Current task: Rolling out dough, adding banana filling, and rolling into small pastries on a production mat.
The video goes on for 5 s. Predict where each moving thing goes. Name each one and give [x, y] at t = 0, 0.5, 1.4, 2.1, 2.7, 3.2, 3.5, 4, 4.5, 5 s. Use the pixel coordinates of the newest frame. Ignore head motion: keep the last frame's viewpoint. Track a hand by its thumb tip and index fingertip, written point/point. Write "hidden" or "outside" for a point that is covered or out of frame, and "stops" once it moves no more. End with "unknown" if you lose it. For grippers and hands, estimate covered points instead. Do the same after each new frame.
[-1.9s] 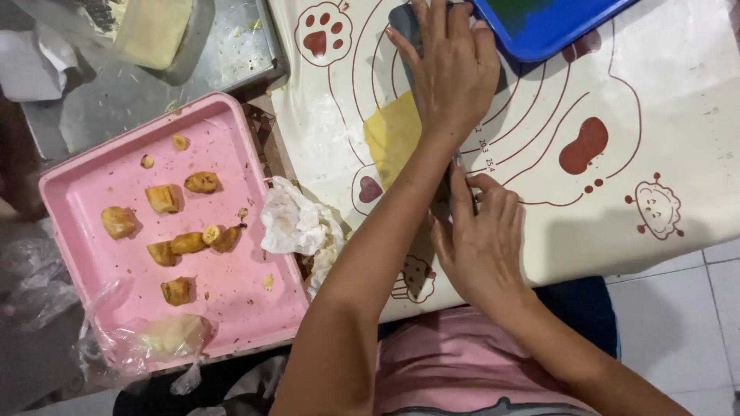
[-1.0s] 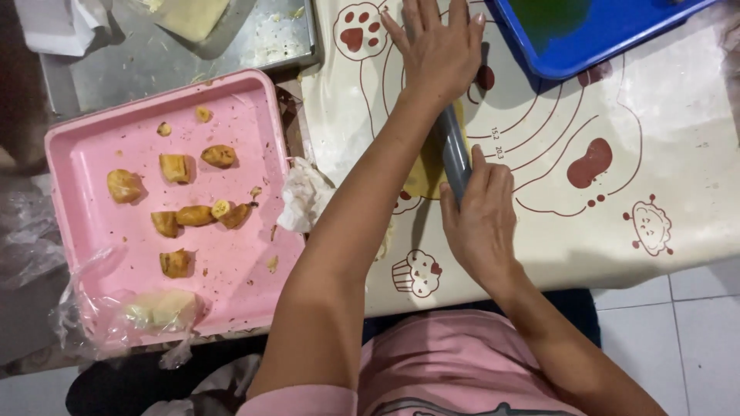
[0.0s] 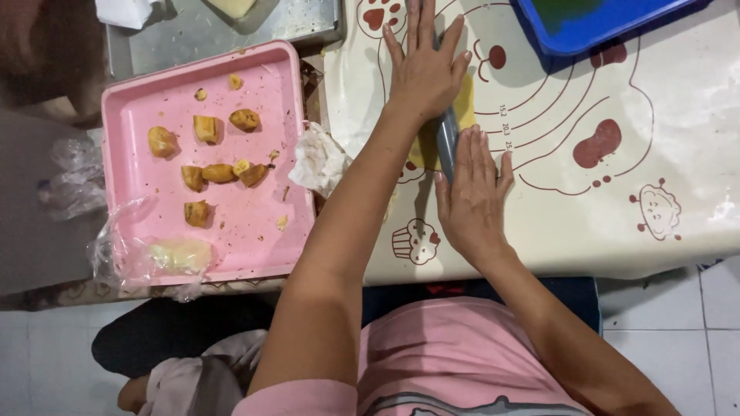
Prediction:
gray rolling pin: [441, 98] [437, 90] [438, 62] [448, 68] [437, 65] [437, 62] [437, 62] [428, 66] [432, 62] [419, 70]
left hand: [465, 52]/[458, 17] [461, 44]/[460, 15] [422, 10]/outside [479, 8]/outside [473, 17]/outside [454, 34]/outside [450, 39]/outside [433, 35]/outside [485, 16]/outside [472, 23]/outside
right hand: [439, 175]/[468, 133] [439, 169]/[467, 125] [434, 162]/[464, 106] [444, 157]/[479, 102] [434, 119]/[468, 86] [427, 129]/[458, 79] [435, 131]/[454, 81] [423, 134]/[448, 85] [413, 132]/[440, 89] [419, 136]/[449, 92]

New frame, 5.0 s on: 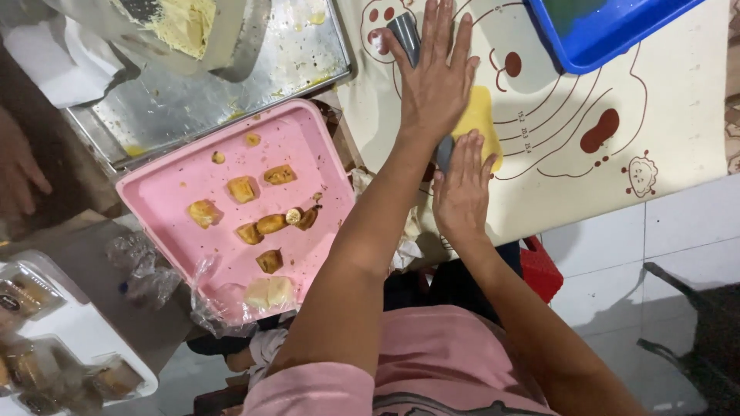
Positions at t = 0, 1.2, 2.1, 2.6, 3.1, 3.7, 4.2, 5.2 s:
gray rolling pin: [430, 113] [421, 124] [471, 110] [475, 105] [483, 100] [492, 98] [485, 95] [493, 80]
left hand: [476, 56]/[466, 12] [448, 76]/[447, 41] [499, 64]/[504, 26] [512, 44]/[512, 6] [521, 28]/outside [522, 29]/outside [520, 30]/outside [531, 32]/outside
right hand: [438, 174]/[463, 139] [440, 179]/[448, 141] [473, 172]/[500, 134] [469, 157]/[511, 118] [474, 151]/[522, 111] [493, 162]/[515, 125] [477, 163]/[509, 122] [510, 145]/[528, 107]

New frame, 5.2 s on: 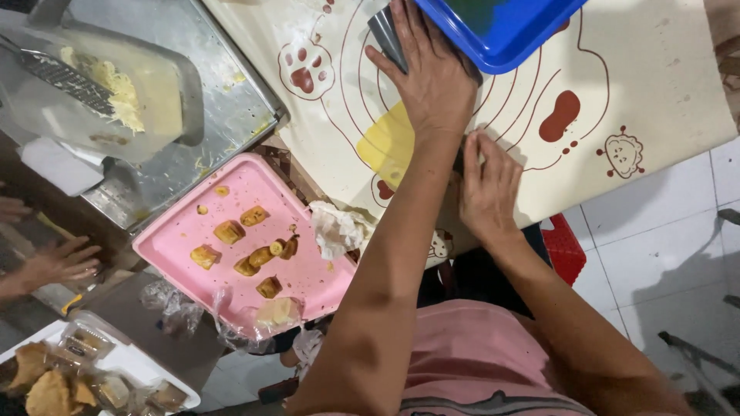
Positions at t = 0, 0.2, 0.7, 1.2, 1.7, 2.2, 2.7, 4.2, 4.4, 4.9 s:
gray rolling pin: [434, 106] [433, 103] [443, 86] [421, 116] [433, 116] [432, 121] [423, 115] [447, 99] [458, 84] [458, 52]
left hand: [464, 44]/[420, 5] [463, 41]/outside [332, 131]/[317, 96] [407, 70]/[380, 30] [427, 55]/[398, 19] [428, 55]/[398, 26] [376, 91]/[352, 54] [356, 121]/[323, 97] [310, 198]/[293, 178] [304, 275]/[285, 261]
right hand: [470, 165]/[473, 132] [460, 170]/[468, 137] [454, 174]/[475, 136] [429, 187]/[461, 149] [447, 183]/[477, 136] [456, 184]/[461, 153] [447, 187]/[464, 151] [457, 178]/[469, 138] [457, 168]/[467, 133] [428, 187]/[423, 147]

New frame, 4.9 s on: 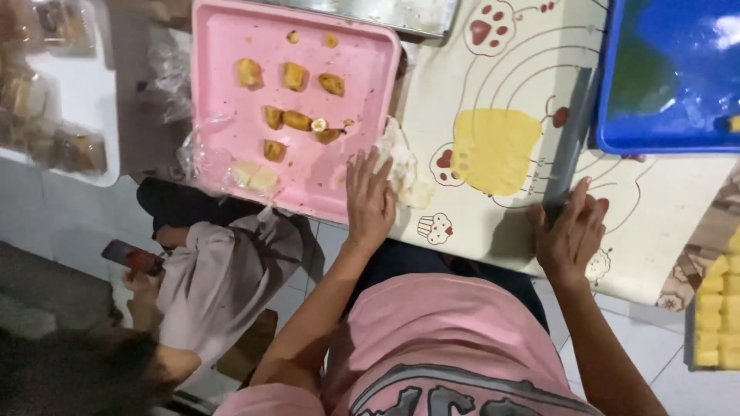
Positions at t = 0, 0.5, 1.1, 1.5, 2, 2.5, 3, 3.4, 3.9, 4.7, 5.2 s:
gray rolling pin: [571, 146] [563, 161] [580, 183] stops
banana chunk: [294, 76] [294, 76] [287, 89] [298, 140] [291, 166] [344, 184] [348, 216] [328, 243] [306, 239] [281, 219] [281, 207]
crumpled white tissue: [397, 156] [397, 156] [397, 156] [397, 156] [407, 162] [450, 184] [450, 184] [410, 180] [387, 179] [389, 197] [394, 206]
left hand: [387, 184]/[393, 158] [278, 154]/[263, 139] [284, 89]/[275, 81] [278, 145]/[280, 137] [276, 160]/[278, 152] [351, 184]/[347, 176] [347, 218]/[348, 208] [315, 244]/[320, 234] [288, 238]/[296, 230] [264, 216]/[269, 212] [268, 202]/[273, 198]
right hand: [535, 208]/[585, 178] [478, 197]/[496, 173] [389, 172]/[381, 147] [350, 142]/[344, 126] [389, 158]/[380, 147] [570, 236]/[573, 218] [494, 239]/[484, 222] [407, 224]/[397, 195] [388, 218]/[374, 193] [380, 203]/[375, 174] [416, 214]/[403, 193]

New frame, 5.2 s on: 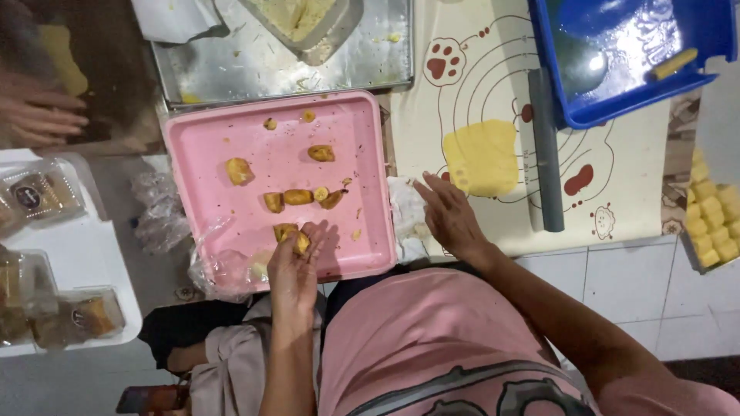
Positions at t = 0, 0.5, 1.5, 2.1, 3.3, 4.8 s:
banana chunk: [298, 242] [324, 237] [278, 266] [246, 269] [272, 249] [272, 265]
crumpled white tissue: [406, 203] [418, 217] hidden hidden [403, 198] [403, 198]
yellow-handled knife: hidden hidden [184, 146] [175, 144] [296, 253] [271, 280]
left hand: [292, 234]/[294, 231] [318, 228]/[319, 223] [273, 261]/[274, 258] [243, 275]/[242, 261] [276, 255]/[267, 227] [258, 265]/[271, 240]
right hand: [428, 204]/[415, 184] [428, 223]/[415, 214] [252, 174]/[239, 161] [176, 124]/[188, 140] [324, 247]/[306, 228] [283, 283]/[259, 251]

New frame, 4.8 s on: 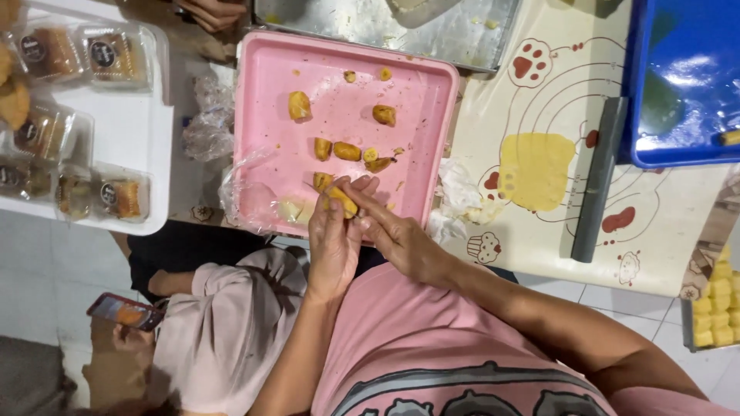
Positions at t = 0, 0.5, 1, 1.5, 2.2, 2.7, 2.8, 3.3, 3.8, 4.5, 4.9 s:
banana chunk: [341, 201] [337, 197] [341, 195] [345, 194] [327, 196] [322, 177] [322, 174] [317, 157] [321, 143] outside outside
yellow-handled knife: [361, 210] [357, 208] [361, 206] [360, 205] [396, 174] [406, 128] [387, 129] stops
left hand: [332, 196]/[344, 177] [338, 193]/[342, 172] [343, 191]/[344, 173] [341, 191]/[346, 173] [323, 194]/[327, 178] [316, 172]/[321, 160] [317, 167]/[320, 156] [311, 156]/[321, 141] [315, 142]/[324, 126] outside outside
right hand: [357, 220]/[337, 182] [362, 221]/[342, 185] [357, 212]/[337, 179] [370, 212]/[355, 181] [397, 182]/[392, 178] [407, 132]/[405, 109] [408, 92]/[405, 77] outside outside outside outside

